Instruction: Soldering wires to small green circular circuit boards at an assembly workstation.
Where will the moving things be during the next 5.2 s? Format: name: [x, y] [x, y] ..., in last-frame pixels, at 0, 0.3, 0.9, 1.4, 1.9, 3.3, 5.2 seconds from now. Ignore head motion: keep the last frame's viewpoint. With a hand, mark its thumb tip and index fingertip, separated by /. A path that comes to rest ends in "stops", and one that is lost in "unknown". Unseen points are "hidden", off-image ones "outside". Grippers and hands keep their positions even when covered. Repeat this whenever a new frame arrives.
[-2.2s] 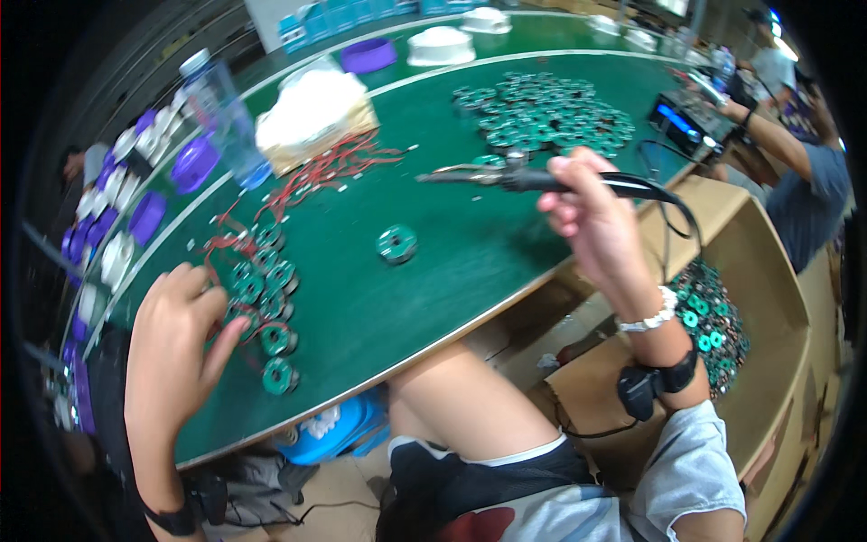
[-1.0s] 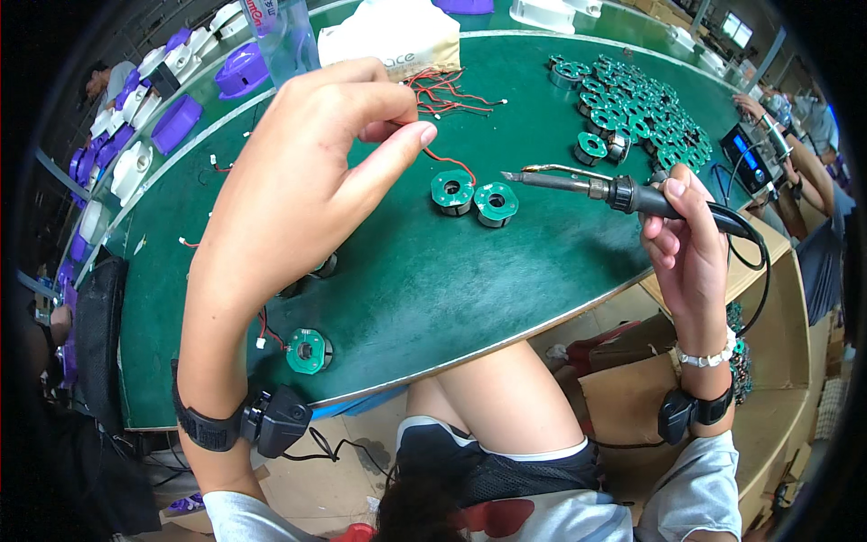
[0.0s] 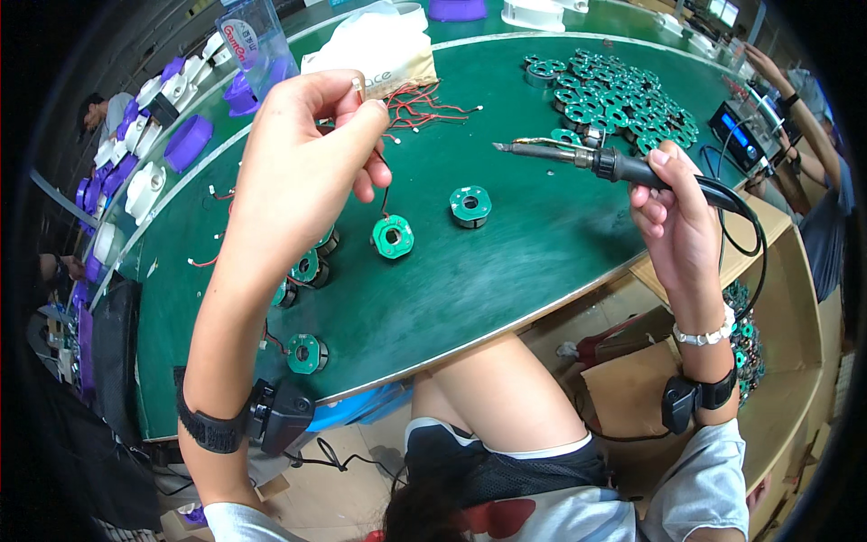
soldering iron: [608, 164] [658, 136] [593, 165] [552, 176] [541, 180] stops
green circular circuit board: [470, 206] [522, 190] [548, 184] stops
green circular circuit board: [393, 237] [489, 192] [461, 180] [446, 185] stops
red and black wire with white plug: [381, 160] [483, 137] [411, 148] [412, 164] [407, 168] [402, 173] [403, 178]
left hand: [394, 101]/[371, 134] [483, 68]/[470, 100] [414, 149]/[384, 145] [405, 171]/[399, 156] [398, 168]/[391, 154] [391, 175]/[391, 159] [390, 182]/[390, 166]
right hand: [662, 150]/[668, 178] [709, 142]/[701, 155] [649, 148]/[657, 178] [605, 151]/[617, 183] [594, 152]/[608, 182] [590, 156]/[605, 187] [586, 156]/[597, 183]

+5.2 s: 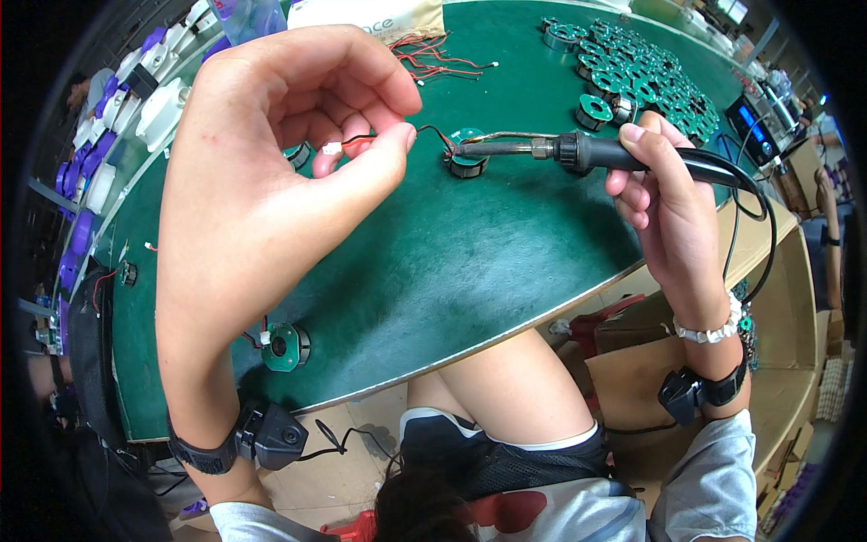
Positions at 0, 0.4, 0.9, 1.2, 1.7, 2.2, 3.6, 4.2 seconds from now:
soldering iron: [572, 152] [578, 147] [573, 153] [575, 152] [576, 154] [619, 123] [640, 126] [594, 181]
right hand: [633, 127]/[643, 160] [640, 124]/[646, 155] [630, 126]/[646, 153] [633, 127]/[645, 162] [634, 131]/[648, 164] [679, 114]/[679, 140] [697, 120]/[703, 151] [654, 144]/[673, 176]

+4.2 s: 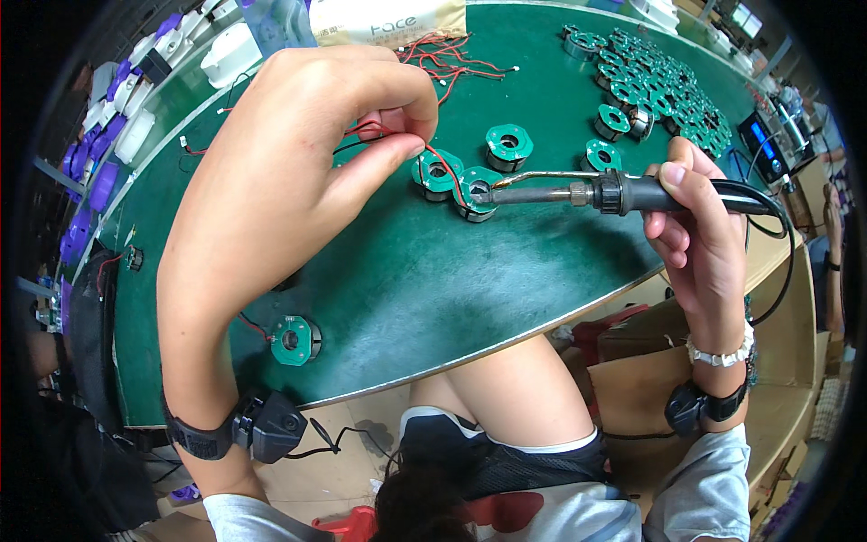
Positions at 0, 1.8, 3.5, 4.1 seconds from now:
bunch of red and black wires: [400, 135] hidden [379, 139] [377, 142]
right hand: [671, 160]/[687, 192] [656, 150]/[678, 183] stops

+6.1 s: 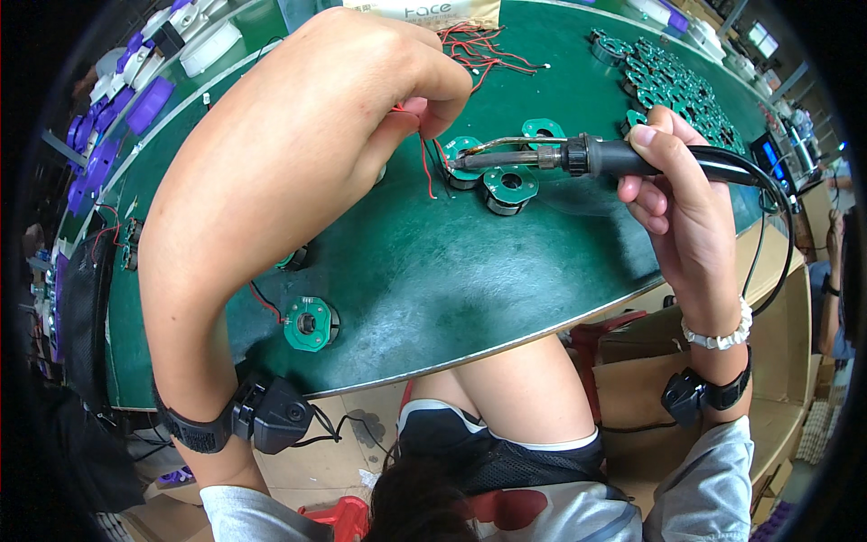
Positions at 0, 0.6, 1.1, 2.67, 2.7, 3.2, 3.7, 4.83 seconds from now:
soldering iron: [580, 156] [727, 102] [753, 151] [605, 138] [604, 140] [602, 145] [599, 151] [562, 114]
bunch of red and black wires: [417, 129] [489, 18] hidden hidden hidden hidden hidden hidden
bunch of red and black wires: hidden hidden hidden [432, 118] [432, 121] [432, 130] [431, 130] [388, 132]
left hand: [432, 123]/[443, 112] [463, 5]/outside [295, 136]/[293, 112] [410, 118]/[389, 116] [410, 118]/[390, 117] [412, 126]/[398, 119] [408, 127]/[392, 125] [363, 120]/[356, 107]
right hand: [639, 127]/[660, 164] [780, 116]/[762, 114] [802, 165]/[792, 161] [658, 115]/[676, 145] [658, 116]/[676, 147] [656, 123]/[676, 152] [656, 128]/[672, 156] [621, 86]/[638, 119]

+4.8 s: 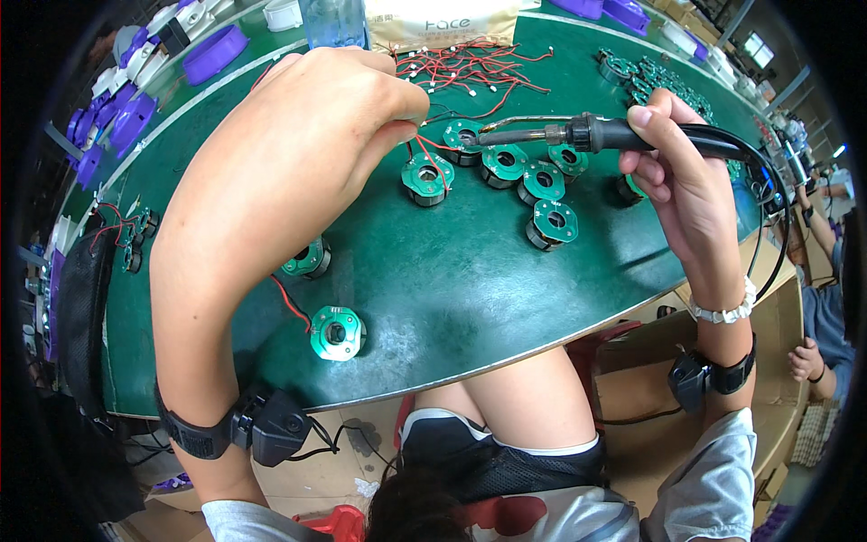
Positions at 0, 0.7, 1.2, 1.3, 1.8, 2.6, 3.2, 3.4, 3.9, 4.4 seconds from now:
soldering iron: [584, 133] [577, 133] [589, 123] [583, 125] [579, 132] [608, 126] [655, 185] [662, 191] [676, 180] [623, 194]
green circular circuit board: [427, 179] [427, 179] [427, 179] [427, 179] [427, 179] [427, 179] [399, 178] [400, 177] [463, 177] [461, 185]
bunch of red and black wires: [423, 141] [423, 136] [423, 136] [424, 136] [421, 136] [419, 128] [373, 121] [365, 127] [438, 121] [458, 117]
left hand: [397, 127]/[391, 114] [399, 126]/[393, 113] [394, 126]/[390, 110] [395, 126]/[390, 112] [398, 126]/[390, 112] [396, 119]/[376, 109] [350, 103]/[333, 101] [339, 112]/[319, 115] [424, 99]/[403, 117] [445, 116]/[419, 142]
right hand: [639, 110]/[653, 141] [631, 112]/[642, 139] [644, 107]/[656, 135] [640, 109]/[652, 136] [632, 111]/[647, 140] [662, 111]/[673, 131] [708, 167]/[717, 187] [713, 170]/[722, 195] [725, 165]/[733, 188] [679, 175]/[691, 200]

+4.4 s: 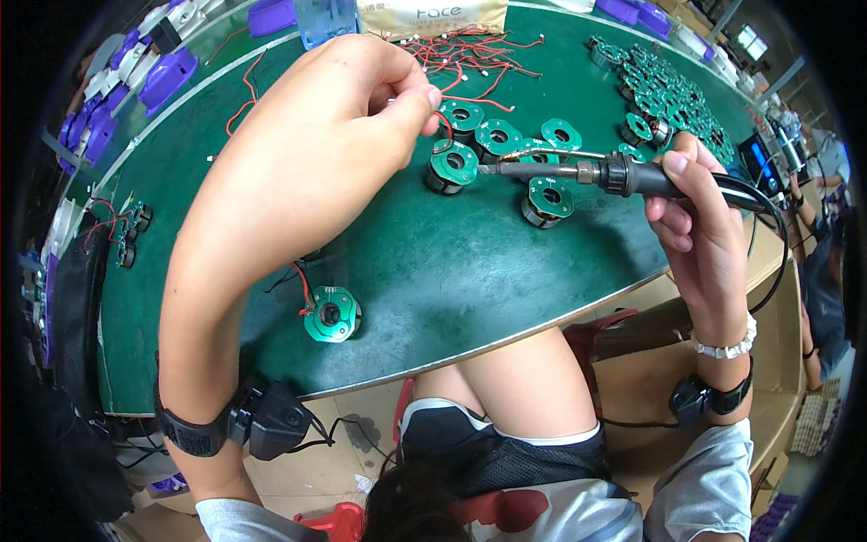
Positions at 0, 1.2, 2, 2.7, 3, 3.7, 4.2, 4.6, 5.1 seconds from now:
soldering iron: [616, 175] [617, 165] [656, 196] [773, 267] [770, 249] [770, 237] [767, 249] [765, 243] [759, 239]
green circular circuit board: [451, 167] [471, 182] [521, 190] stops
bunch of red and black wires: [447, 99] [468, 95] [499, 146] [485, 145] [483, 144] [483, 142] [489, 144] [484, 146] [479, 147]
left hand: [433, 97]/[407, 125] [462, 110]/[439, 135] [499, 159]/[483, 182] [481, 158]/[467, 154] [482, 161]/[468, 158] [483, 157]/[469, 155] [493, 159]/[476, 163] [489, 164]/[474, 156] [484, 166]/[473, 154]
right hand: [673, 154]/[686, 180] [676, 149]/[688, 176] [709, 184]/[718, 208] [787, 256]/[794, 268] [776, 238]/[780, 252] [780, 230]/[780, 245] [772, 238]/[774, 252] [774, 231]/[776, 247] [765, 236]/[772, 241]

